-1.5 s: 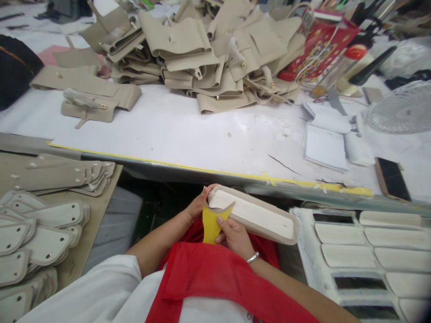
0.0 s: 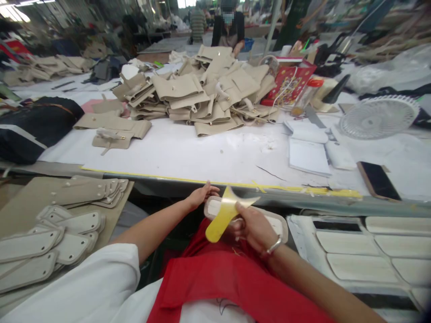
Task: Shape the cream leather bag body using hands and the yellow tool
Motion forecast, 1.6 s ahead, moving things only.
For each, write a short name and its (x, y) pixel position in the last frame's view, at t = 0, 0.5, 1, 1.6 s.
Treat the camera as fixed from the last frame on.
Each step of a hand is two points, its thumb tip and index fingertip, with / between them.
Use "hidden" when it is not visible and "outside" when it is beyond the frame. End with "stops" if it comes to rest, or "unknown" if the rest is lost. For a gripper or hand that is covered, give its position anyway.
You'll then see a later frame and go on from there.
cream leather bag body: (246, 216) (237, 222) (238, 221) (244, 222)
yellow plastic scraper tool: (226, 211) (252, 170) stops
left hand: (213, 186)/(219, 195) (208, 207)/(210, 200) (207, 206)/(210, 200) (222, 236)/(228, 206)
right hand: (235, 201)/(233, 208) (275, 185)/(272, 188) (282, 221)/(269, 220) (270, 253)/(264, 214)

